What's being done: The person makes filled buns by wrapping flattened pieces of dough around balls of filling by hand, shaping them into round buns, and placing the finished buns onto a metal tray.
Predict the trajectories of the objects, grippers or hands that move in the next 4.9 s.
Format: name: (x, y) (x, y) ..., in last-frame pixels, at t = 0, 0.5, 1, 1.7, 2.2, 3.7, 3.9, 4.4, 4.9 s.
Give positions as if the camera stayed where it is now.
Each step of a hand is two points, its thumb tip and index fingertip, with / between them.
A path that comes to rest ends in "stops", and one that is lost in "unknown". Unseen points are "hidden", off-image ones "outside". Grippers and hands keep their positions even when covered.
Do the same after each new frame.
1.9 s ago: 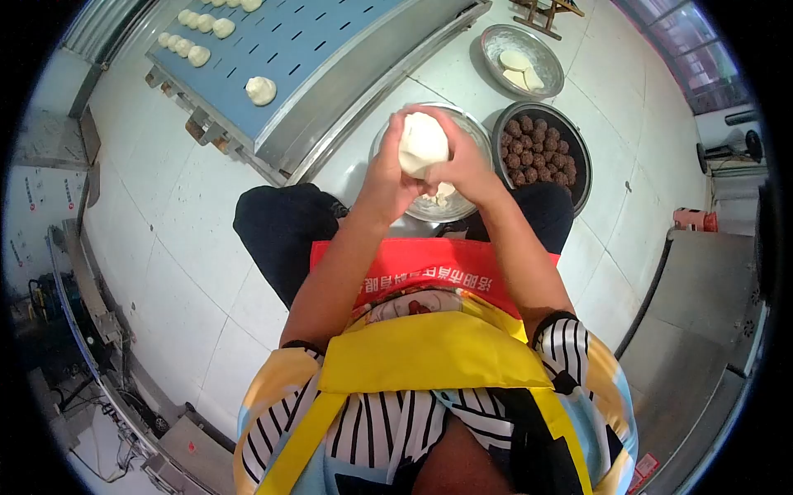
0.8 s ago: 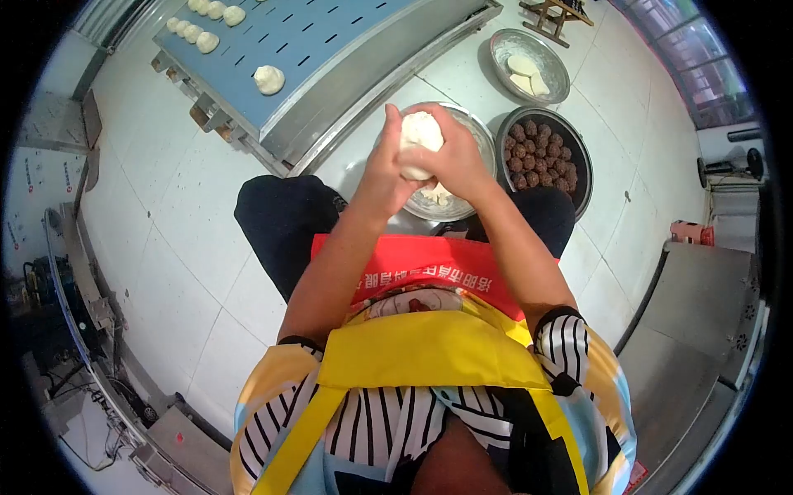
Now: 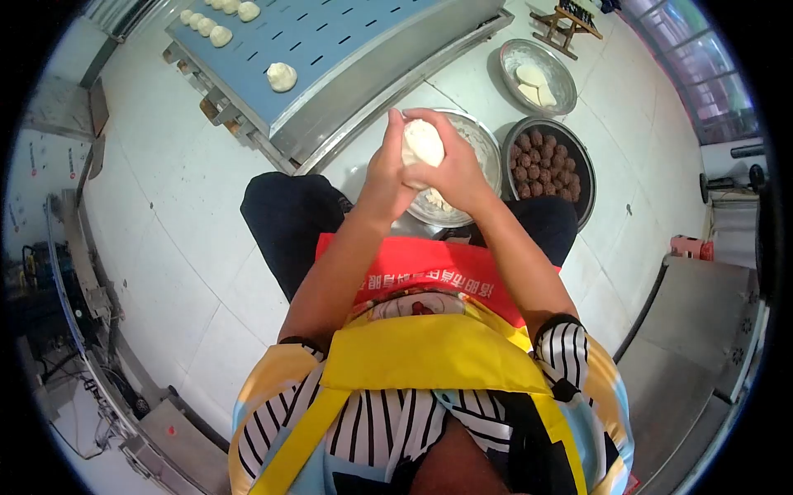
white filled bun: (421, 147) (420, 152) (418, 155) (407, 148) (386, 156) (319, 51) (313, 47) (317, 51) (320, 49)
left hand: (380, 113)/(434, 119) (394, 118)/(432, 127) (391, 125)/(429, 134) (359, 124)/(411, 127) (349, 115)/(402, 123) unknown
right hand: (398, 172)/(412, 114) (399, 173)/(410, 123) (396, 177)/(406, 118) (395, 174)/(401, 126) (395, 173)/(365, 143) (330, 54)/(310, 51) (318, 56)/(307, 39) (323, 59)/(308, 48) (310, 59)/(316, 36)

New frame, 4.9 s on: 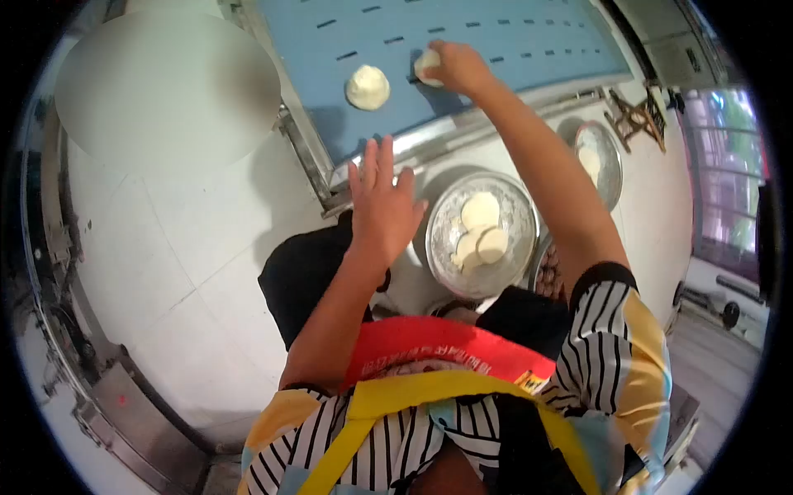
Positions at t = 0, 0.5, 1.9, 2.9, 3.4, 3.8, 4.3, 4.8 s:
white dough wrapper for a bun: (492, 245) (498, 243) (580, 305) (519, 243) (532, 244) (566, 290) (534, 339) (531, 354)
brown filling ball: hidden hidden hidden hidden (575, 254) (562, 284) (519, 306) (521, 328)
left hand: (415, 201)/(403, 169) (466, 230)/(466, 204) (556, 259)/(571, 262) (525, 222)/(528, 227) (529, 218)/(536, 226) (542, 244)/(564, 251) (527, 312)/(529, 283) (530, 334)/(529, 303)
right hand: (414, 77)/(430, 43) (497, 243)/(504, 228) (571, 295)/(581, 271) (548, 247)/(554, 235) (569, 260)/(575, 247) (557, 299)/(574, 268) (554, 302)/(558, 281) (545, 309)/(545, 309)

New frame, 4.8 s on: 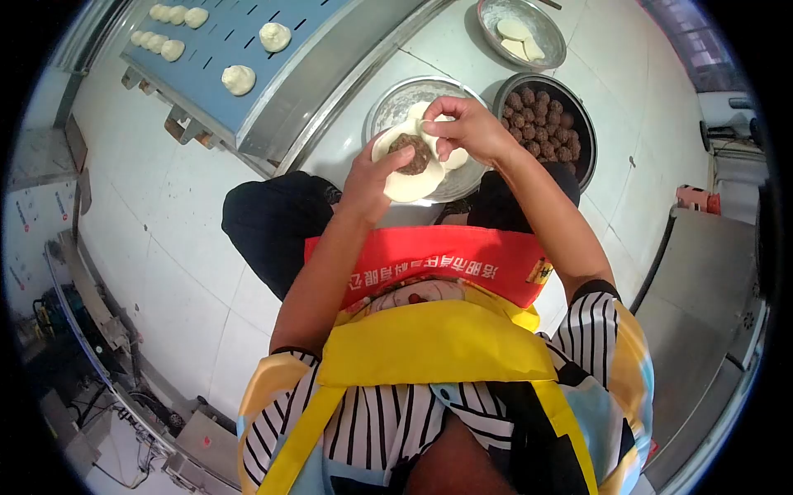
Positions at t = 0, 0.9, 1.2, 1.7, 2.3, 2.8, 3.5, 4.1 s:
left hand: (410, 150)/(410, 131) (408, 148)/(401, 135) (410, 146)/(398, 135) (397, 139)/(398, 122) (399, 150)/(399, 138) (404, 153)/(402, 137) (408, 144)/(410, 131) (412, 149)/(409, 135)
right hand: (423, 124)/(429, 126) (421, 143)/(421, 136) (421, 147)/(424, 141) (421, 137)/(425, 130) (417, 156)/(421, 146) (415, 158)/(419, 151) (422, 158)/(424, 146) (420, 157)/(420, 151)

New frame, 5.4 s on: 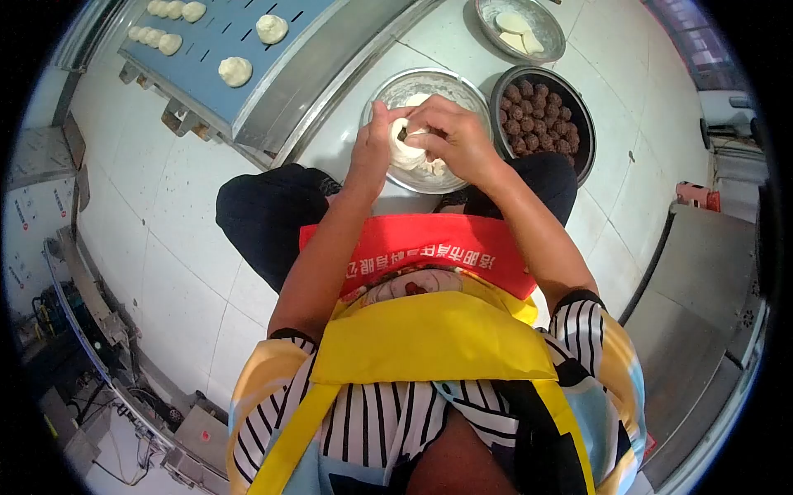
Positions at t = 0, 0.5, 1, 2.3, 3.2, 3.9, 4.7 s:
white dough wrapper for a bun: (406, 145) (397, 159) (405, 151) (416, 150) (405, 138) (408, 137) (409, 146)
left hand: (372, 99)/(415, 112) (401, 100)/(420, 132) (381, 101)/(417, 123) (393, 104)/(430, 120) (357, 109)/(398, 100) (368, 105)/(407, 101) (373, 109)/(410, 114)
right hand: (412, 140)/(412, 130) (404, 157)/(406, 150) (405, 158)/(400, 132) (392, 151)/(395, 134) (380, 144)/(374, 109) (376, 136)/(379, 110) (383, 144)/(377, 135)

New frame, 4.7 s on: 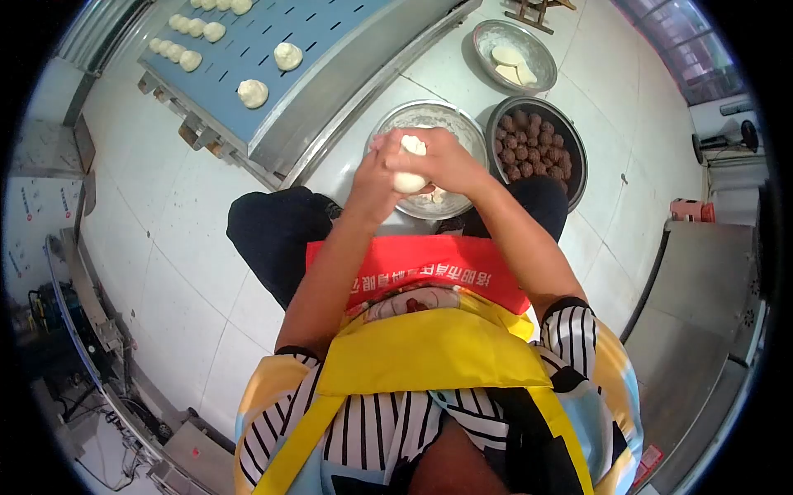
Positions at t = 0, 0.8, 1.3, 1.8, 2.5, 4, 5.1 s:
white dough wrapper for a bun: (410, 163) (409, 159) (409, 158) (397, 147) (395, 136) (425, 144) (409, 145)
left hand: (380, 131)/(411, 137) (381, 135)/(402, 133) (375, 136)/(402, 132) (370, 130)/(389, 131) (369, 130)/(384, 116) (375, 112)/(434, 121) (373, 107)/(423, 123)
right hand: (388, 160)/(383, 154) (384, 155)/(382, 139) (386, 154)/(385, 139) (385, 160)/(403, 114) (414, 127)/(415, 113) (407, 175)/(418, 120) (392, 159)/(396, 122)

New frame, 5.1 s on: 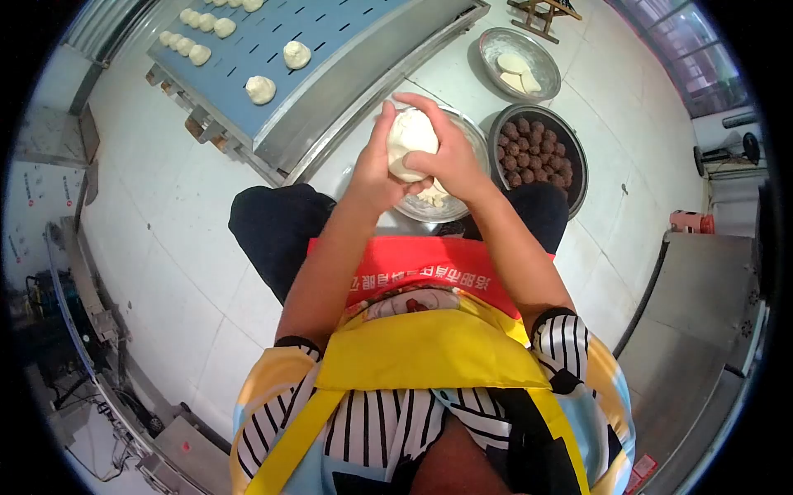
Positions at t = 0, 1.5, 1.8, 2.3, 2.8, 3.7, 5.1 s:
white dough wrapper for a bun: (413, 144) (460, 151) (515, 152) (475, 188) (416, 150) (327, 24) (322, 39)
left hand: (379, 105)/(427, 123) (428, 106)/(469, 118) (490, 104)/(523, 119) (448, 147)/(483, 148) (375, 108)/(418, 111) (286, 100)/(275, 106) (287, 101)/(274, 111)
right hand: (396, 154)/(401, 120) (434, 170)/(459, 112) (491, 164)/(517, 109) (445, 208)/(483, 135) (414, 173)/(412, 121) (329, 28)/(322, 15) (330, 47)/(317, 37)

